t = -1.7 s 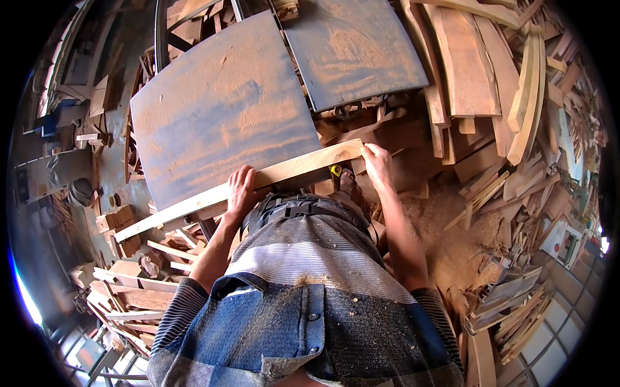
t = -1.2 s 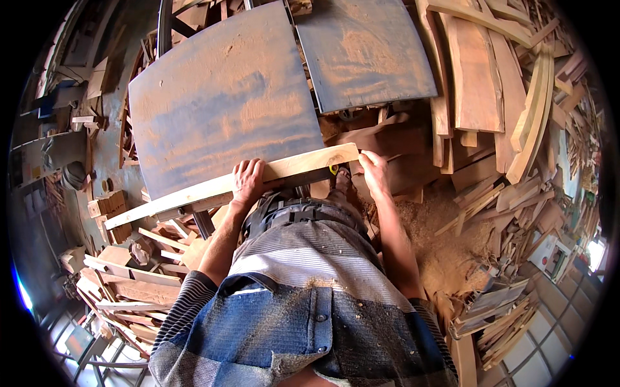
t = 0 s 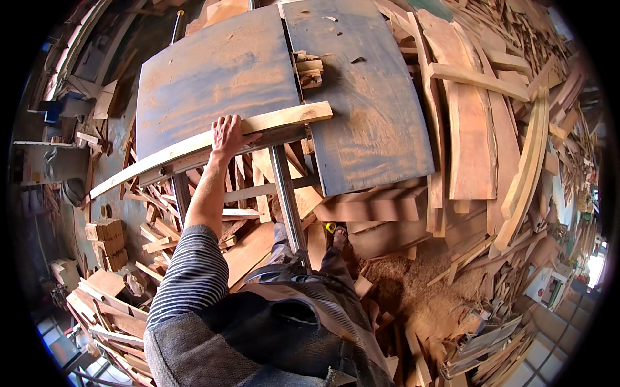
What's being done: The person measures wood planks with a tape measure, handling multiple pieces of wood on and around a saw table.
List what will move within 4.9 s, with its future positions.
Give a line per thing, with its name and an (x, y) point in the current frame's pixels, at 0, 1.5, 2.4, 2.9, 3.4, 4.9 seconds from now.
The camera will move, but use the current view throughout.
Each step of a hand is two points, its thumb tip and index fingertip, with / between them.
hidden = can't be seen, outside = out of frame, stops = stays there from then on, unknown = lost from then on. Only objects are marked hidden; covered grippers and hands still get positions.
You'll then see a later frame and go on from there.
long pale wood plank (first): (199, 142) (191, 115) (193, 172) (189, 195) (169, 205) (214, 219)
sliding metal saw table top: (215, 82) (213, 65) (213, 103) (211, 117) (203, 129) (225, 123)
small wood offcut block: hidden (314, 90) (314, 90) (327, 120) (421, 196) hidden
left hand: (257, 134)/(238, 122) (254, 111)/(234, 100) (264, 167)/(241, 153) (272, 188)/(249, 174) (273, 183)/(249, 169) (173, 198)/(180, 194)
right hand: (361, 295)/(362, 299) (384, 229)/(383, 227) (346, 156)/(353, 137) (317, 130)/(329, 111) (430, 195)/(425, 192) (312, 229)/(312, 220)

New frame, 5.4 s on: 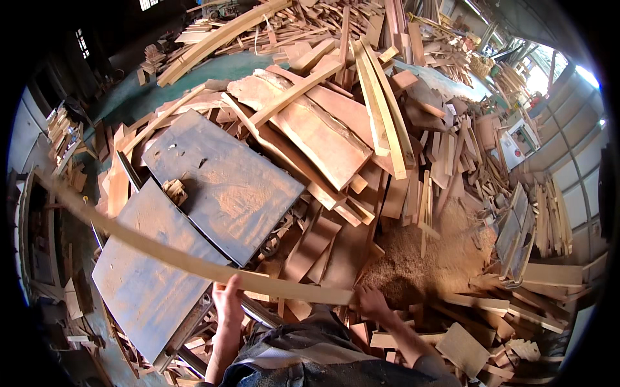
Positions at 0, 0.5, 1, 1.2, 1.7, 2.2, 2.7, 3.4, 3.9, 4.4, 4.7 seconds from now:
long pale wood plank (first): (179, 259) (327, 190) (419, 171) (428, 149) (431, 119) (422, 121) stops
long pale wood plank (second): (392, 102) (392, 102) (392, 102) (392, 102) (392, 102) (392, 102) (382, 175) (272, 233) (269, 273) (263, 264) (255, 274)
left hand: (234, 276)/(232, 274) (345, 237)/(342, 232) (415, 209)/(409, 205) (380, 244)/(377, 238) (257, 316)/(256, 319) (262, 319)/(262, 319) (338, 222)/(344, 228) (235, 335)/(239, 314) (235, 367)/(248, 366) (256, 357)/(254, 342) (253, 356)/(234, 346)
right hand: (353, 304)/(355, 288) (347, 343)/(364, 336) (377, 306)/(386, 301) (416, 232)/(414, 229) (428, 149)/(429, 153) (407, 154)/(407, 159) (355, 276)/(352, 273) (300, 229)/(295, 235) (278, 231)/(278, 234) (263, 293)/(251, 276) (254, 285)/(250, 277)

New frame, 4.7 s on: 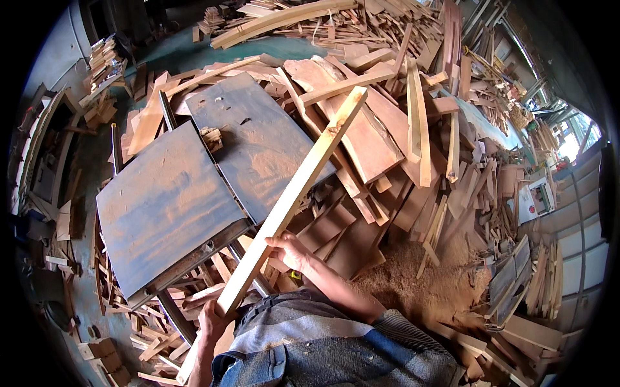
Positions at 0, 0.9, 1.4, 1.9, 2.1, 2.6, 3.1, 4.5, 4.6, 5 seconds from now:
long pale wood plank (second): (271, 230) (246, 228) (186, 208) (38, 259) (154, 106) (192, 236) (200, 250) (231, 277) (226, 280) (222, 269)
left hand: (236, 316)/(220, 301) (152, 278)/(149, 277) (71, 225)/(74, 215) unknown
right hand: (268, 240)/(263, 233) (262, 224)/(249, 217) (197, 235)/(186, 230) (339, 211)/(334, 206) (338, 210)/(333, 205) (332, 255)/(330, 253) (311, 224)/(311, 222) (334, 189)/(337, 180) (339, 196)/(342, 189) (362, 263)/(364, 260)

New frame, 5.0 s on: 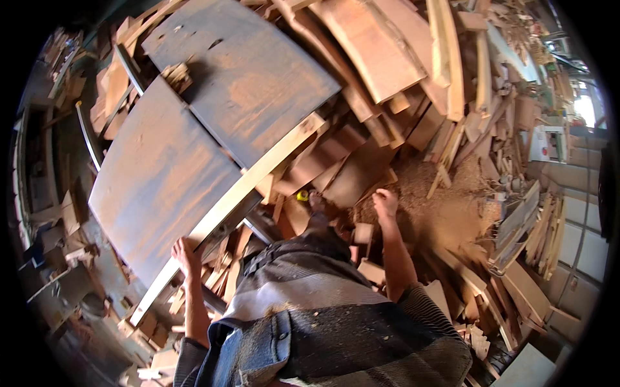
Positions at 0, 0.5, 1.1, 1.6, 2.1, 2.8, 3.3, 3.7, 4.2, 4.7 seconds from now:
long pale wood plank (second): (223, 206) (194, 213) hidden hidden (177, 224) (231, 221) stops
yellow tape measure: (302, 195) (302, 195) (302, 195) (303, 200) (312, 208) (281, 226) (265, 231) (358, 181) (240, 223) (220, 254)
left hand: (202, 247)/(184, 238) (226, 218)/(204, 201) (207, 214)/(186, 197) (216, 211)/(199, 191) (227, 230)/(211, 214) (266, 227)/(267, 221) (256, 226)/(260, 229) (165, 284)/(168, 286) (164, 297)/(165, 292) (170, 294)/(171, 292)
right hand: (371, 192)/(373, 188) (328, 210)/(329, 207) (292, 204)/(297, 205) (292, 199)/(293, 196) (310, 213)/(312, 204) (277, 243)/(275, 215) (260, 245)/(253, 223) (359, 199)/(343, 187) (241, 235)/(231, 223) (222, 264)/(214, 252)

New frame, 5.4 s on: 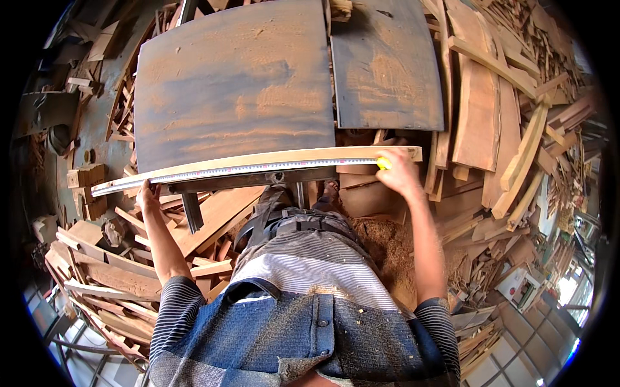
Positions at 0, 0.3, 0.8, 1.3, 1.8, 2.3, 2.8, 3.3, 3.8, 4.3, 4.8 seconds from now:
long pale wood plank (second): (252, 160) (252, 160) (252, 160) (252, 160) (250, 153) (248, 155) (217, 164) (216, 166) (208, 138) (210, 91) (210, 82)
yellow tape measure: (384, 164) (416, 158) (423, 156) (342, 194) (372, 210) (413, 170) (362, 171) (368, 201) (365, 226) (368, 224) (372, 222)
sliding metal saw table top: (235, 85) (235, 85) (235, 85) (235, 85) (235, 85) (235, 85) (235, 85) (234, 83) (229, 61) (229, 37) (230, 17)
left hand: (144, 178)/(147, 177) (144, 176)/(146, 175) (144, 173)/(147, 172) (103, 180)/(110, 181) (289, 179)/(283, 153) (291, 173)/(289, 148) (244, 177)/(229, 156) (264, 173)/(252, 153) (264, 138)/(251, 120) (273, 94)/(257, 75) (266, 71)/(252, 51)
right hand: (381, 173)/(376, 156) (411, 160)/(413, 155) (421, 157)/(421, 153) (336, 200)/(334, 191) (363, 202)/(371, 183) (409, 160)/(418, 151) (357, 172)/(366, 157) (360, 195)/(369, 182) (358, 226)/(363, 220) (363, 210)/(367, 205) (361, 220)/(369, 214)

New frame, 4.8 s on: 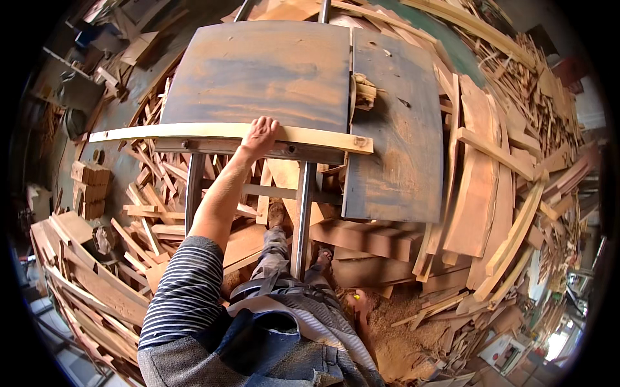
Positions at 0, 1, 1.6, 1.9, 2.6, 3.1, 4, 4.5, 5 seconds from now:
long pale wood plank (second): (228, 131) (227, 101) (214, 182) (211, 205) (201, 213) (222, 220) (444, 244) (460, 339) (468, 330)
yellow tape measure: (357, 298) (353, 299) (350, 235) (346, 241) (365, 250) (349, 265) (307, 340) (319, 373) (385, 368)
sliding metal saw table top: (260, 77) (266, 55) (259, 114) (250, 135) (260, 129) stops
left hand: (285, 147)/(275, 123) (286, 114)/(279, 95) (275, 200)/(267, 178) (274, 224)/(265, 202) (182, 214)/(187, 215) (185, 203)/(195, 200) (447, 304)/(441, 281) (464, 340)/(457, 338) (425, 330)/(418, 331)
right hand: (348, 295)/(356, 291) (345, 298)/(354, 291) (343, 223)/(350, 213) (338, 220)/(340, 215) (353, 232)/(352, 222) (341, 254)/(343, 237) (317, 335)/(323, 329) (337, 374)/(337, 370) (403, 366)/(401, 364)

